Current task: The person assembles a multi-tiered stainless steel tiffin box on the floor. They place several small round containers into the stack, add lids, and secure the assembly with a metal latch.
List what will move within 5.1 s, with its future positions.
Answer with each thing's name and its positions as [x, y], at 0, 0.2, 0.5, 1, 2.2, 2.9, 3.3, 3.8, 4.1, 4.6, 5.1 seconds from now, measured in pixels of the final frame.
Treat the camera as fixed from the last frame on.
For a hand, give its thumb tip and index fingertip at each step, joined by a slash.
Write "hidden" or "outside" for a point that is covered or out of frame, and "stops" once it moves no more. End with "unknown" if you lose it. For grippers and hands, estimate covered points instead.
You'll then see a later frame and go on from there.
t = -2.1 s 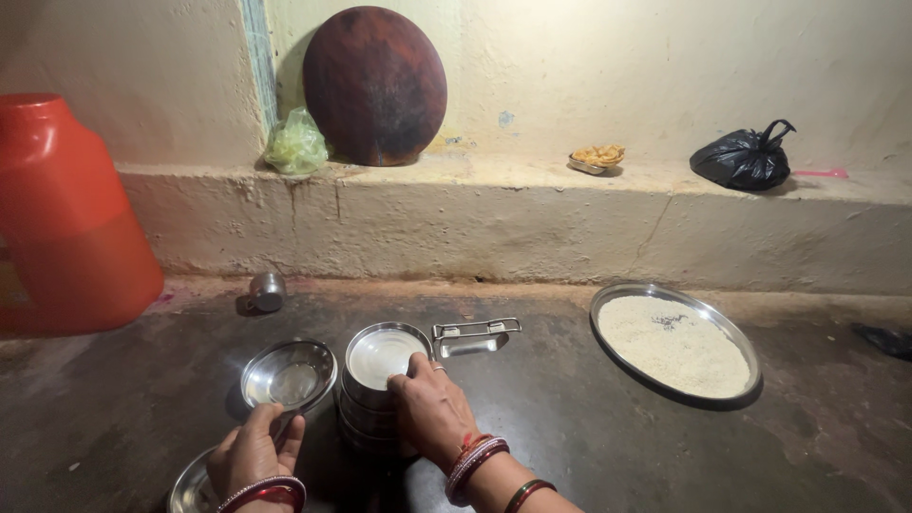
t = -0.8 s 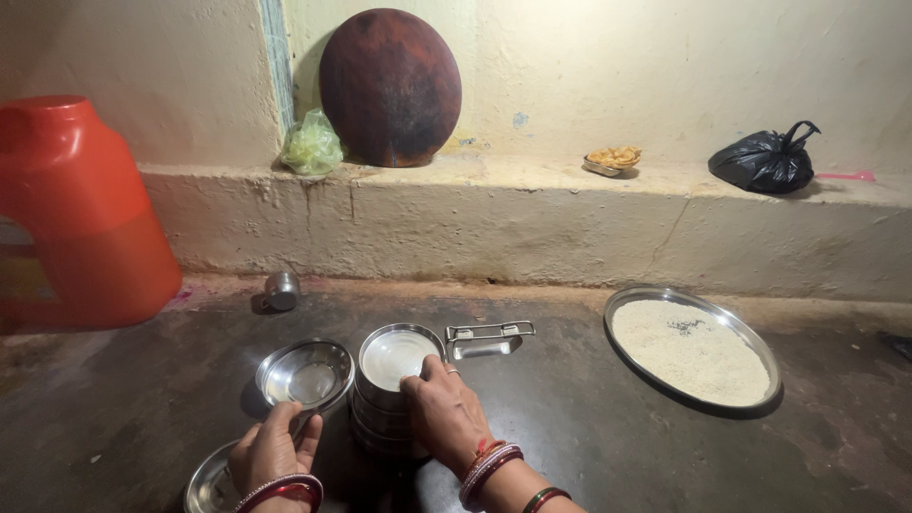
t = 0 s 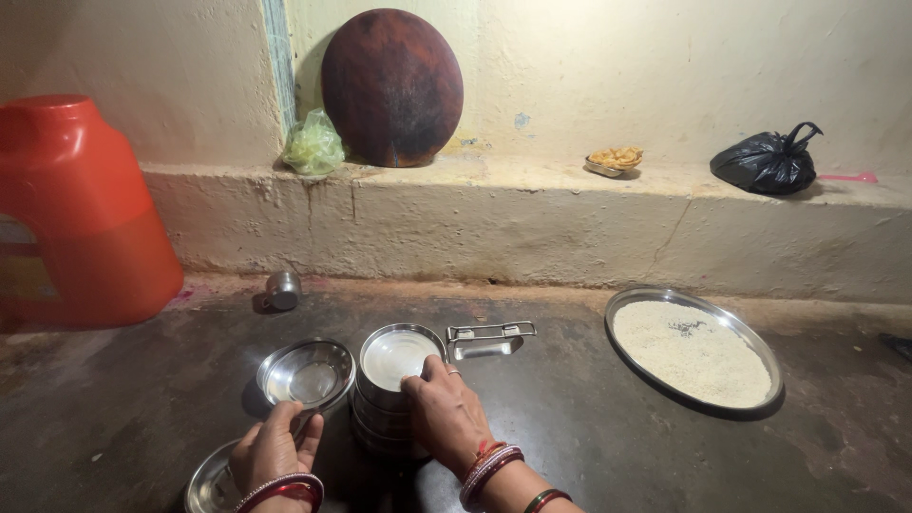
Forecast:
small round steel lid: [308, 375] [309, 375] [308, 374] [307, 374] [307, 375] [317, 365] [322, 365] [339, 367] [359, 365] [369, 370] [367, 376]
left hand: [296, 402]/[298, 410] [296, 402]/[299, 409] [296, 402]/[299, 409] [296, 401]/[298, 410] [295, 402]/[296, 409] [304, 391]/[304, 397] [309, 393]/[308, 396] [324, 393]/[323, 390] [342, 391]/[342, 386] [352, 383]/[350, 384] [317, 386]/[324, 389]
right hand: [418, 399]/[404, 389] [416, 399]/[405, 389] [416, 399]/[405, 389] [416, 399]/[404, 388] [416, 401]/[404, 388] [417, 396]/[409, 335] [416, 394]/[406, 323] [412, 391]/[385, 332] [410, 400]/[381, 349] [393, 423]/[385, 369] [405, 414]/[390, 372]

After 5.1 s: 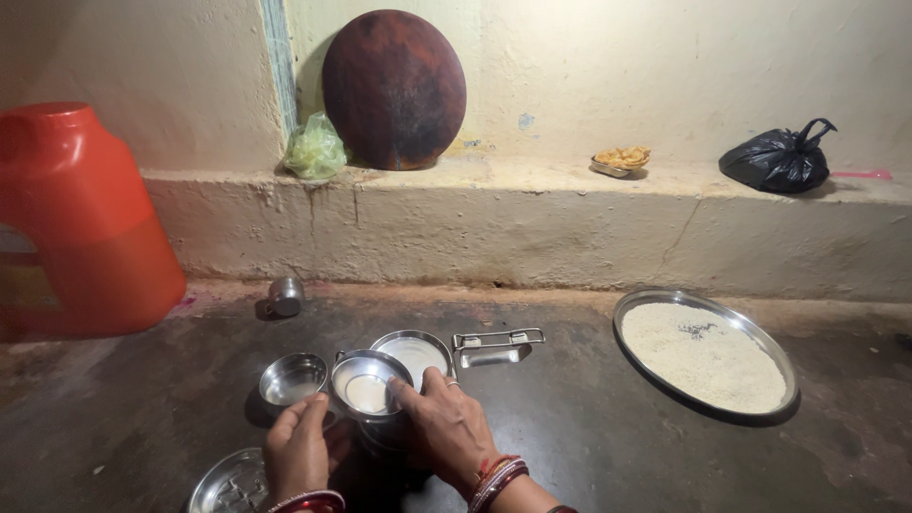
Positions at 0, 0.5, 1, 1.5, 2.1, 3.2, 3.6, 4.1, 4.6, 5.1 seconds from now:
small round steel container: [294, 382] [294, 382] [300, 377] [296, 376] [299, 376] [299, 374] [300, 389] [304, 384] [311, 346] [304, 310]
left hand: [320, 395]/[327, 398] [301, 402]/[298, 396] [306, 411]/[296, 403] [314, 417]/[299, 399] [311, 418]/[300, 395] [315, 427]/[305, 397] [313, 437]/[320, 414] [311, 407]/[309, 398] [314, 369]/[300, 363] [316, 334]/[300, 328]
right hand: [409, 424]/[394, 381] [412, 414]/[406, 393] stops

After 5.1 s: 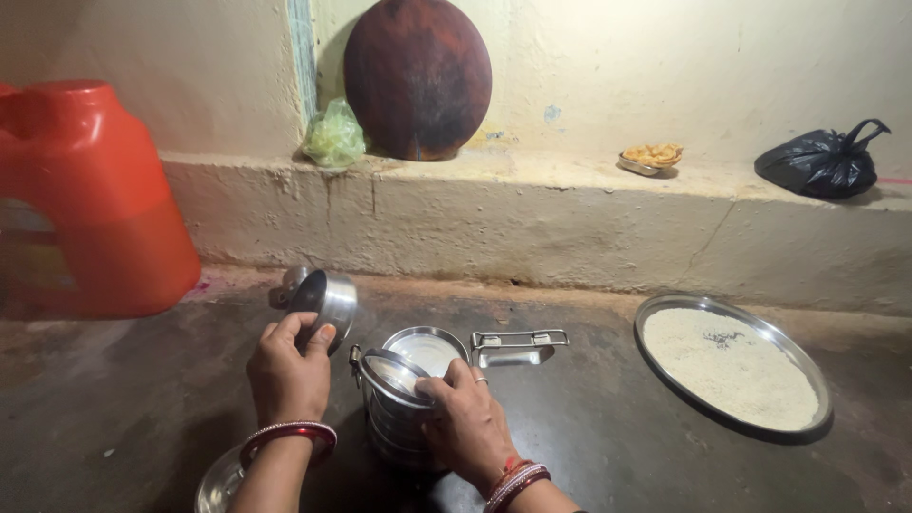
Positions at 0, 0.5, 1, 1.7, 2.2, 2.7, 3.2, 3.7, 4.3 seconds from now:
small round steel lid: [398, 378] [398, 378] [403, 380] [410, 383] [414, 383] [423, 352] [456, 323] stops
small round steel container: [323, 309] [349, 282] [375, 290] [390, 300] [390, 302] [382, 303] [392, 312] [396, 331] [398, 348]
left hand: [331, 328]/[314, 322] [355, 305]/[344, 297] [382, 319]/[374, 306] [395, 327]/[382, 314] [394, 331]/[380, 318] [387, 331]/[372, 322] [394, 340]/[383, 333] [411, 369]/[408, 350] [411, 389]/[413, 375]
right hand: [430, 423]/[421, 389] [417, 424]/[425, 392] [424, 423]/[425, 389] [424, 418]/[425, 385] [425, 418]/[425, 388] [421, 389]/[434, 386] [445, 362]/[446, 363] [454, 360]/[449, 344] [451, 357]/[449, 345]

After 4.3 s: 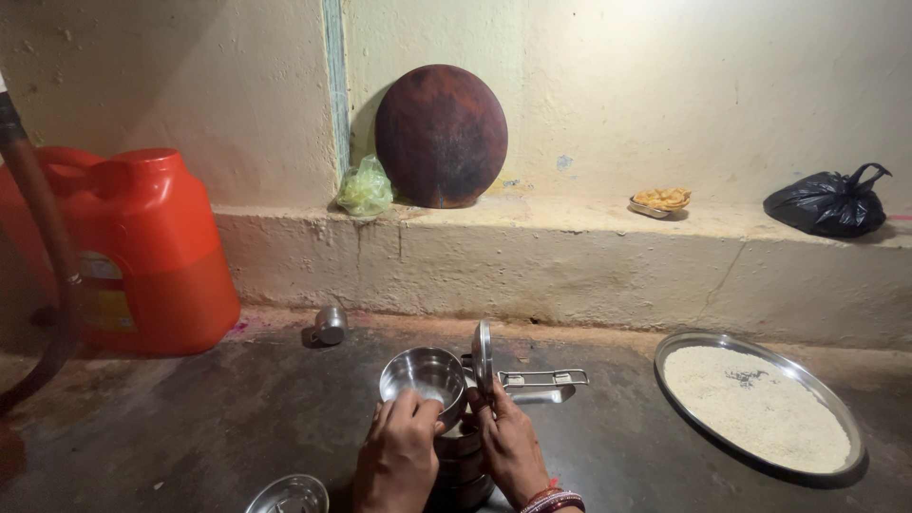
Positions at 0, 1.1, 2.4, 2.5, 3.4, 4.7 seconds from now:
small round steel lid: [483, 359] [459, 366] [439, 382] stops
small round steel container: [423, 385] [428, 389] [444, 384] [446, 385] [452, 390] [451, 401]
left hand: [436, 425]/[438, 412] [429, 429]/[440, 423] [414, 448]/[425, 413] [415, 452]/[420, 425] [430, 458]/[419, 440] [407, 437]/[406, 422]
right hand: [474, 394]/[471, 382] [467, 424]/[458, 371] [450, 434]/[439, 390] [449, 432]/[440, 390] [451, 427]/[444, 395] [445, 425]/[445, 398]

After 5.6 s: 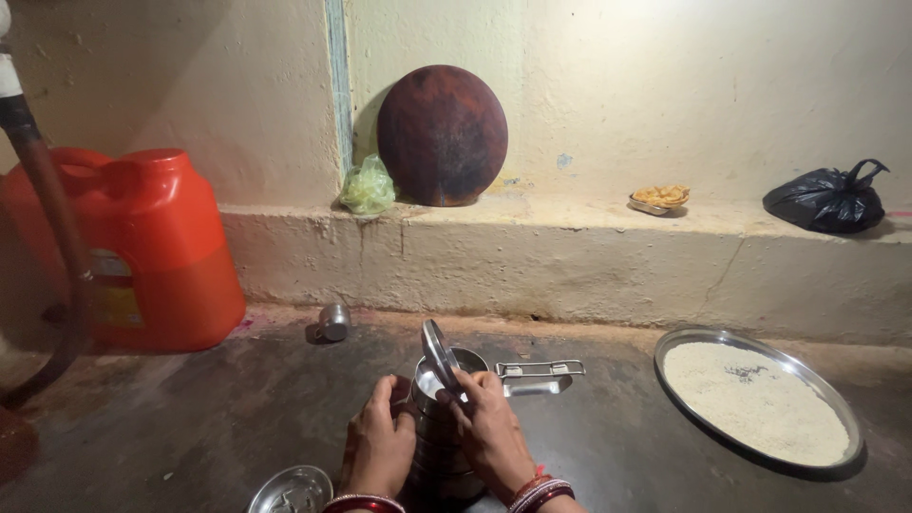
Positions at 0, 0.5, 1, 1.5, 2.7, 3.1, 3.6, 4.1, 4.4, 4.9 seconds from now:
small round steel lid: [442, 359] [423, 354] [409, 363] [408, 370] [448, 368] [445, 375] stops
left hand: [406, 405]/[402, 383] [394, 388]/[396, 379] [379, 378]/[383, 368] [390, 377]/[383, 361] [415, 426]/[399, 383] [416, 426]/[398, 386] [421, 431]/[400, 389] [417, 427]/[394, 385] stops
right hand: [446, 398]/[450, 378] [434, 372]/[415, 377] [412, 387]/[452, 325] [390, 421]/[410, 337] [437, 410]/[449, 349] [433, 414]/[443, 355] [430, 420]/[438, 358] [437, 424]/[438, 360] [439, 402]/[442, 345] [449, 368]/[445, 366]

